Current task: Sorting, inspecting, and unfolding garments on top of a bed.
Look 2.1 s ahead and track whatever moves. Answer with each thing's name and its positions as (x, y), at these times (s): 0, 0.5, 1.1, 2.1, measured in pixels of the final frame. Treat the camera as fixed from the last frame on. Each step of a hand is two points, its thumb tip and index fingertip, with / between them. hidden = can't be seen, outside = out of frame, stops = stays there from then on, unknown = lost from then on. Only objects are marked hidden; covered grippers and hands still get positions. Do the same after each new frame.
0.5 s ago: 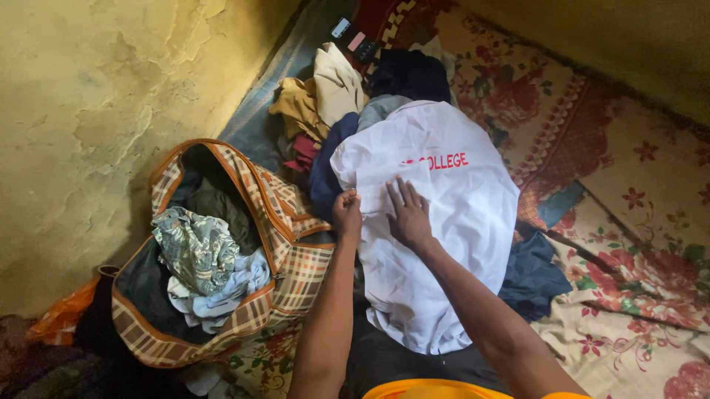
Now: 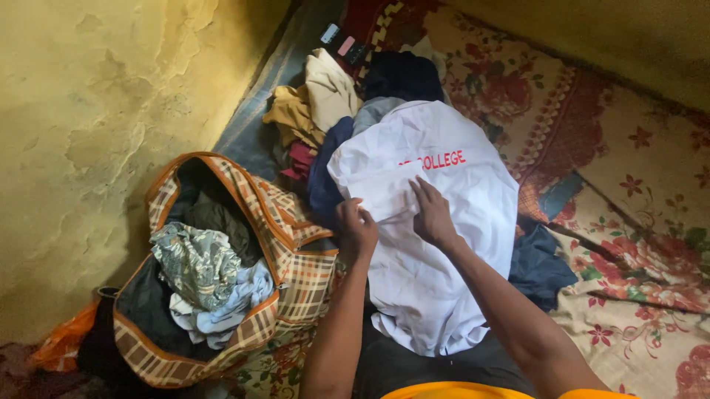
white shirt with red lettering: (433, 218) (425, 216) (414, 217) (412, 217)
left hand: (358, 208)/(357, 200) (369, 205)/(368, 190) (474, 194)/(458, 181) (426, 195)/(421, 187)
right hand: (424, 214)/(413, 180) (509, 210)/(515, 196) (474, 217)/(472, 203) (514, 150)/(498, 156)

